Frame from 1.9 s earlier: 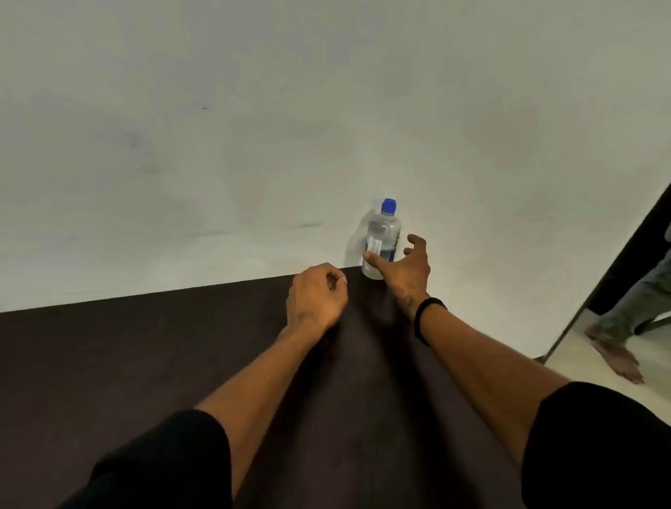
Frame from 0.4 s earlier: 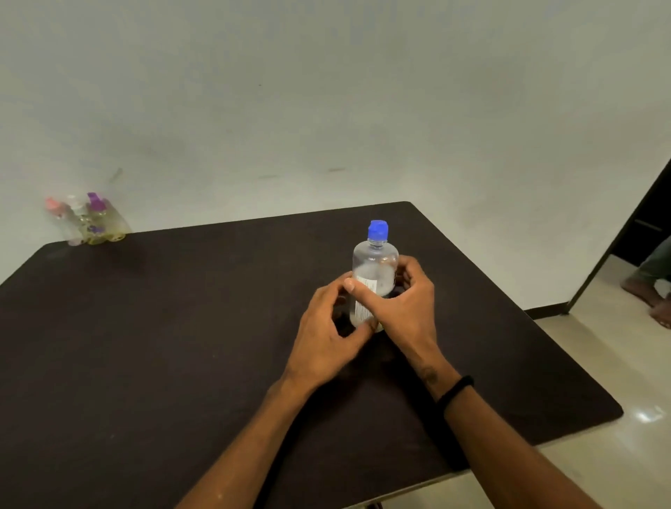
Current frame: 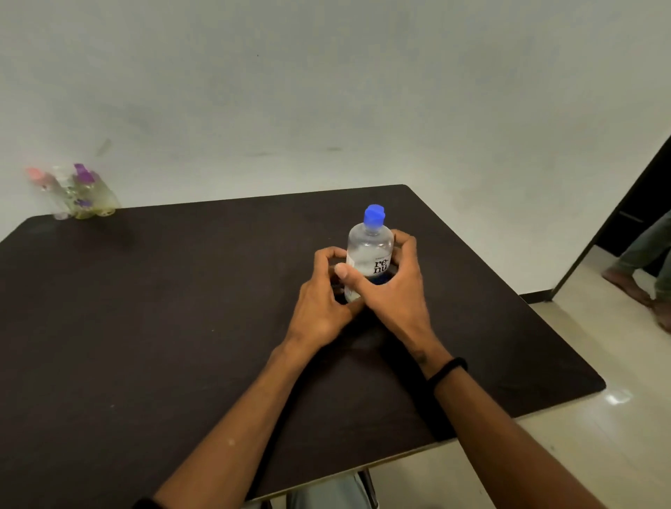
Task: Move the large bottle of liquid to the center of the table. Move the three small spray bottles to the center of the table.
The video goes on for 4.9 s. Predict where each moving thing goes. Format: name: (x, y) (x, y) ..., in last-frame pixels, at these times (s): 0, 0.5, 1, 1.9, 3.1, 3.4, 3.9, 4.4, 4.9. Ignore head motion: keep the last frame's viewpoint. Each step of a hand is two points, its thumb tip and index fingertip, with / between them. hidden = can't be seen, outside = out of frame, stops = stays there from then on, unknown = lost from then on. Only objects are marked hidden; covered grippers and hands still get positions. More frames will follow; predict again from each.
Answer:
large clear Renu bottle: (369, 260) (351, 255) (355, 253) stops
blue bottle cap: (374, 215) (355, 207) (356, 206) (347, 207) stops
small yellowish spray bottle: (96, 198) (96, 198) (96, 198) (96, 198) (88, 194) (98, 186) (103, 231) (205, 280) (218, 290)
small clear spray bottle: (52, 200) (52, 200) (52, 200) (52, 200) (45, 199) (28, 197) (42, 249) (163, 285) (181, 298)
purple spray nozzle: (84, 174) (84, 174) (84, 174) (84, 174) (77, 171) (94, 161) (105, 194) (196, 244) (208, 257)
pink spray nozzle: (36, 175) (36, 175) (36, 175) (36, 175) (26, 174) (4, 171) (8, 213) (140, 248) (168, 264)
left hand: (368, 297)/(347, 257) (328, 282)/(331, 248) (327, 286)/(330, 256) (184, 302)/(189, 289) (57, 203)/(34, 195) (45, 201)/(21, 196) (57, 254)/(38, 240) (173, 298)/(157, 274) (185, 310)/(171, 287)
right hand: (340, 270)/(379, 235) (345, 281)/(369, 241) (337, 295)/(368, 243) (230, 308)/(230, 307) (79, 199)/(99, 187) (87, 192)/(110, 181) (92, 234)/(112, 220) (197, 293)/(209, 269) (207, 308)/(224, 277)

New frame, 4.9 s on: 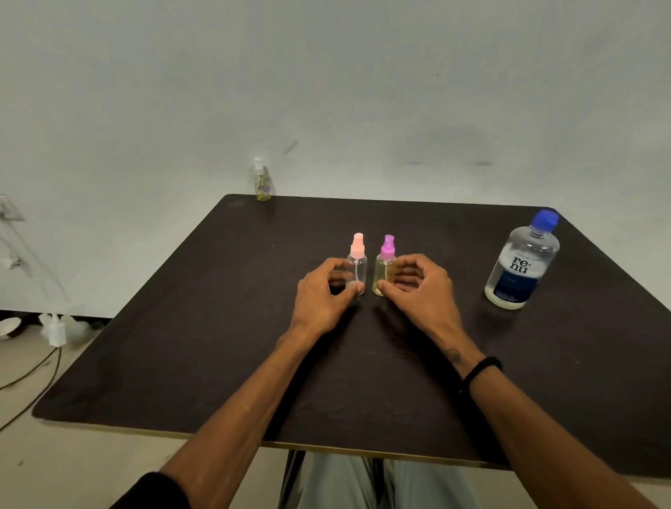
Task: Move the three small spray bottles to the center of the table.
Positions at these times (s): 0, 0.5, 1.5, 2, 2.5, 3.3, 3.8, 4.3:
small yellowish spray bottle: (384, 275) (384, 275) (384, 275) (384, 275) (384, 275) (398, 274) (432, 296) (425, 298)
small spray bottle with purple label: (261, 186) (261, 186) (261, 181) (277, 215) (326, 273) (335, 268) stops
purple spray nozzle: (388, 246) (388, 247) (388, 247) (388, 247) (388, 247) (403, 239) (430, 256) (423, 254)
white spray nozzle: (258, 165) (258, 165) (257, 165) (272, 193) (324, 244) stops
left hand: (361, 285)/(350, 265) (309, 279)/(307, 256) (267, 182)/(252, 184) (276, 219)/(278, 230) (334, 282)/(327, 263) (366, 277)/(363, 287) (423, 261)/(442, 257) (419, 259)/(435, 252)
right hand: (378, 288)/(393, 265) (360, 321)/(367, 315) (265, 238)/(266, 235) (253, 214)/(260, 226) (407, 225)/(407, 262) (388, 274)/(397, 259) (438, 285)/(411, 289) (429, 289)/(408, 283)

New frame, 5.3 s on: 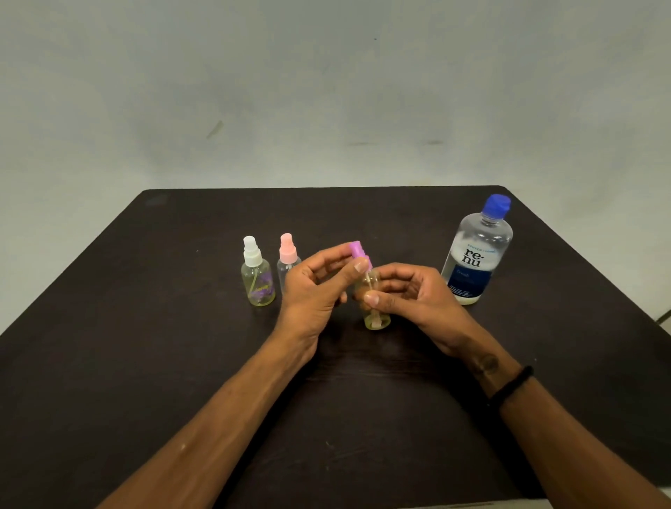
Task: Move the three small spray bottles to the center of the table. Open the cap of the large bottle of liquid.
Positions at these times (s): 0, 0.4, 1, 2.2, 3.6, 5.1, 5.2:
large clear Renu bottle: (475, 257) (475, 257) (475, 257) (475, 257) (501, 268) (529, 267) (529, 267)
blue bottle cap: (496, 206) (496, 206) (496, 206) (496, 206) (517, 185) (467, 274) (467, 274)
small yellowish spray bottle: (372, 302) (375, 302) (371, 302) (350, 280) stops
left hand: (361, 263)/(356, 247) (358, 262)/(366, 248) (366, 259)/(355, 242) (356, 300)/(341, 274) (536, 193)/(516, 173) (450, 308)/(449, 283) (440, 303)/(435, 300)
right hand: (369, 297)/(362, 277) (372, 296)/(364, 276) (365, 307)/(365, 279) (353, 312)/(367, 264) (486, 261)/(531, 230) (560, 271)/(604, 276) (540, 278)/(573, 292)

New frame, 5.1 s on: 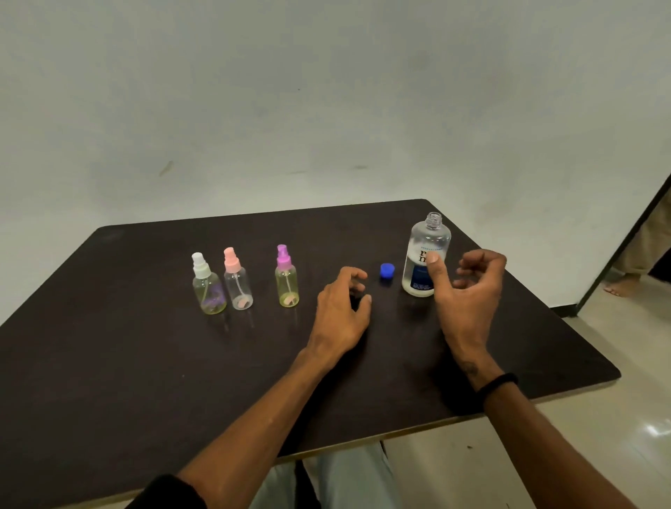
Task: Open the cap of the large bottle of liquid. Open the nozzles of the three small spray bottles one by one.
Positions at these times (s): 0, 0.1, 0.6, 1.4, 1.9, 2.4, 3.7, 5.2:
small yellowish spray bottle: (287, 285) (287, 285) (287, 285) (316, 297) (316, 294) (314, 287) (322, 278) (318, 272)
purple spray nozzle: (283, 255) (283, 255) (283, 255) (306, 257) (296, 244) (262, 227) (294, 274) (273, 271)
left hand: (368, 297)/(365, 277) (355, 292)/(350, 290) (274, 286)/(260, 267) (301, 261)/(311, 256) (299, 252)/(300, 242) (274, 231)/(256, 218) (301, 275)/(292, 275) (238, 254)/(235, 254)
right hand: (431, 254)/(464, 256) (414, 261)/(440, 269) (277, 295)/(291, 262) (317, 284)/(304, 280) (313, 287)/(305, 277) (315, 290)/(312, 271) (321, 287)/(327, 264) (299, 333)/(311, 316)

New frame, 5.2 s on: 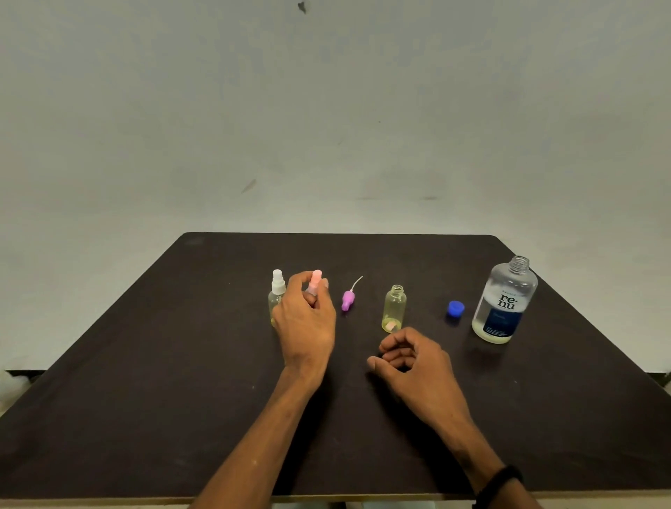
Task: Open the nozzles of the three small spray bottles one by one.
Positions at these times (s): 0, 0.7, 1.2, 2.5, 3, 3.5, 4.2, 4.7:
small clear spray bottle: (311, 300) (371, 353) (371, 353) (377, 345) (381, 333) (386, 331) (380, 329) (378, 326)
pink spray nozzle: (315, 281) (366, 307) (364, 306) (367, 302) (336, 262) (342, 291) (338, 292) (335, 292)
left hand: (320, 275)/(316, 274) (366, 311)/(375, 302) (362, 315)/(378, 303) (361, 312)/(367, 295) (345, 272)/(336, 255) (352, 286)/(342, 276) (341, 287)/(332, 291) (336, 290)/(329, 292)
right hand: (369, 361)/(382, 345) (371, 340)/(367, 325) (374, 336)/(359, 327) (376, 338)/(371, 320) (375, 338)/(379, 317) (378, 335)/(388, 312) (372, 344)/(385, 313) (369, 342)/(384, 318)

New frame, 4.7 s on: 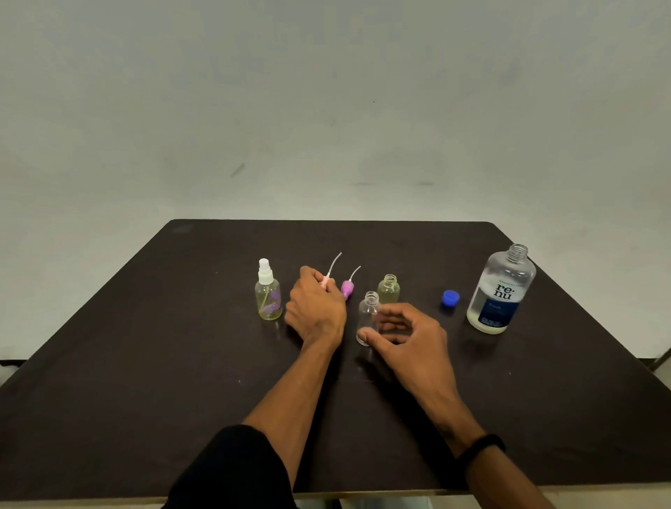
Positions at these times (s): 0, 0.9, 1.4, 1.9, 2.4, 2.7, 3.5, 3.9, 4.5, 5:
small clear spray bottle: (368, 319) (345, 299) (346, 293) stops
small spray bottle with purple label: (268, 299) (268, 299) (268, 299) (279, 304) (342, 340) (339, 352) (348, 343) (356, 337) stops
white spray nozzle: (265, 271) (265, 271) (265, 271) (275, 275) (343, 298) (325, 308) (340, 299) (337, 304) (347, 302) (345, 305)
left hand: (326, 280)/(320, 282) (353, 307)/(339, 294) (289, 306)/(258, 299) (294, 302)/(271, 285) (351, 343)/(330, 312) (322, 298)/(342, 286) (356, 310)/(337, 294) (370, 297)/(342, 290) (351, 310)/(358, 288) (366, 320)/(355, 281)
right hand: (359, 334)/(376, 309) (377, 321)/(390, 318) (369, 319)/(376, 322) (339, 326)/(350, 324) (349, 326)/(345, 314) (344, 333)/(326, 327) (343, 342)/(343, 309) (340, 345)/(354, 305) (344, 344)/(360, 306) (344, 340)/(359, 307)

